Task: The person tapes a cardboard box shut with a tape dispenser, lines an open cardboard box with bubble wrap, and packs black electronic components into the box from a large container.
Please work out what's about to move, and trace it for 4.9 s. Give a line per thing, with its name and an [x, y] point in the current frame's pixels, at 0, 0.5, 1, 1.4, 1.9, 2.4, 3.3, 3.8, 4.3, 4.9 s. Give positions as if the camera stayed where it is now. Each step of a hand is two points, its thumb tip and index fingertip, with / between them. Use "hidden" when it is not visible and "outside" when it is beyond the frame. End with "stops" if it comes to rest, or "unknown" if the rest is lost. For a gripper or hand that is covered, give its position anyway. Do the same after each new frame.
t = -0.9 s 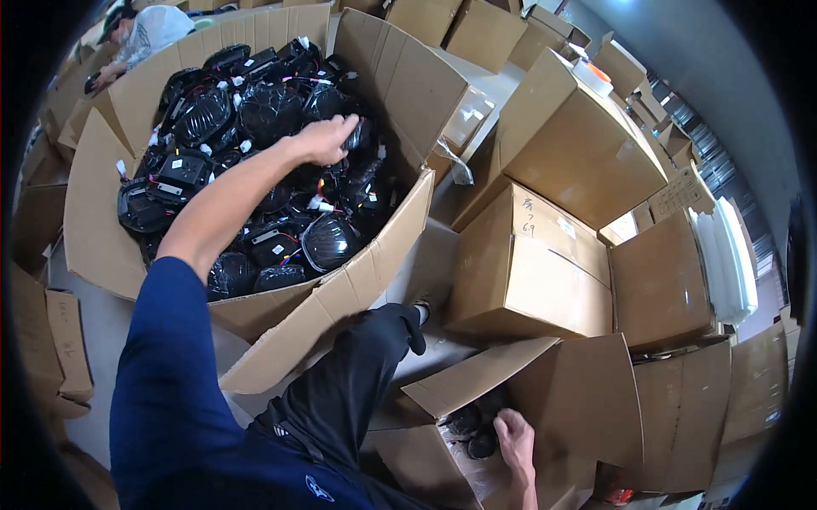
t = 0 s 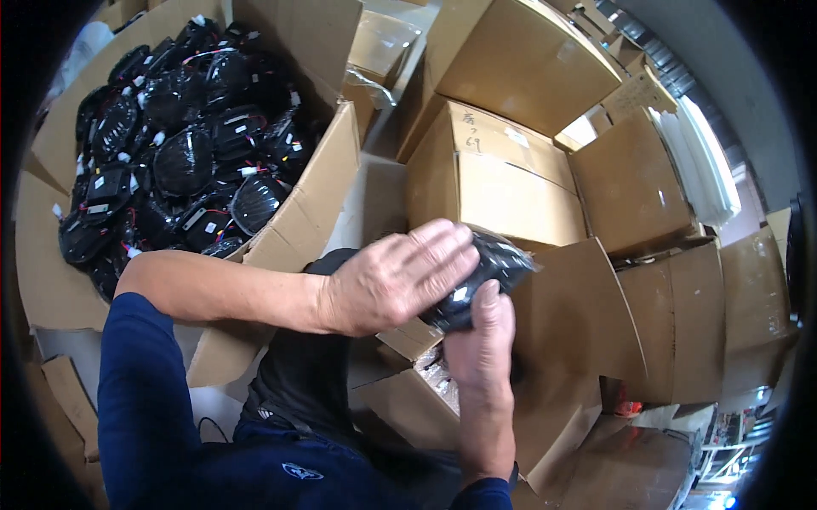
black plastic-wrapped electronic component: [477, 278] [552, 366] [489, 398] [505, 391] stops
black plastic-wrapped electronic component: hidden [245, 112] [438, 211] [510, 319] [456, 372] [452, 369] [443, 362] stops
black plastic-wrapped electronic component: [108, 187] [108, 187] [108, 187] [108, 187] [108, 187] [108, 187] [112, 166] [267, 178] [548, 350] [442, 389]
black plastic-wrapped electronic component: hidden hidden hidden hidden hidden hidden hidden [221, 101] [503, 256] [503, 294]
left hand: [432, 297]/[466, 248] [260, 108]/[253, 95] [463, 238]/[463, 202] [500, 308]/[497, 296] [522, 311]/[511, 291] [532, 314]/[531, 301] [122, 196]/[122, 179] [222, 141]/[226, 94] [533, 226]/[533, 232] [519, 275]/[512, 276]
right hand: [466, 282]/[468, 249] [548, 371]/[552, 369] [492, 404]/[501, 405] [531, 355]/[532, 350] [454, 368]/[461, 364] [430, 381]/[439, 368] [457, 379]/[460, 371] [434, 359]/[453, 335] [531, 374]/[546, 358] [446, 393]/[443, 394]

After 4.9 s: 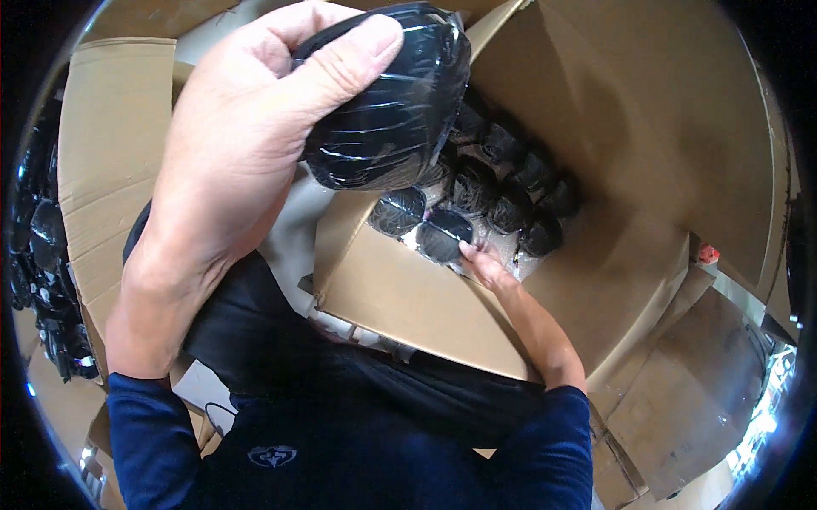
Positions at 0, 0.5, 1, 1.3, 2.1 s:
black plastic-wrapped electronic component: [444, 236] [426, 257] [383, 307] [313, 386] hidden
black plastic-wrapped electronic component: [380, 99] [492, 241] [466, 248] [476, 250] hidden
black plastic-wrapped electronic component: [67, 326] [67, 326] [67, 326] [67, 326] [50, 239]
left hand: [366, 35]/[379, 43] [511, 251]/[509, 212] [448, 149]/[433, 86] [291, 290]/[271, 244] unknown
right hand: [453, 239]/[452, 239] [492, 292]/[525, 171] [481, 257]/[483, 256] [502, 248]/[512, 240] [378, 390]/[325, 226]

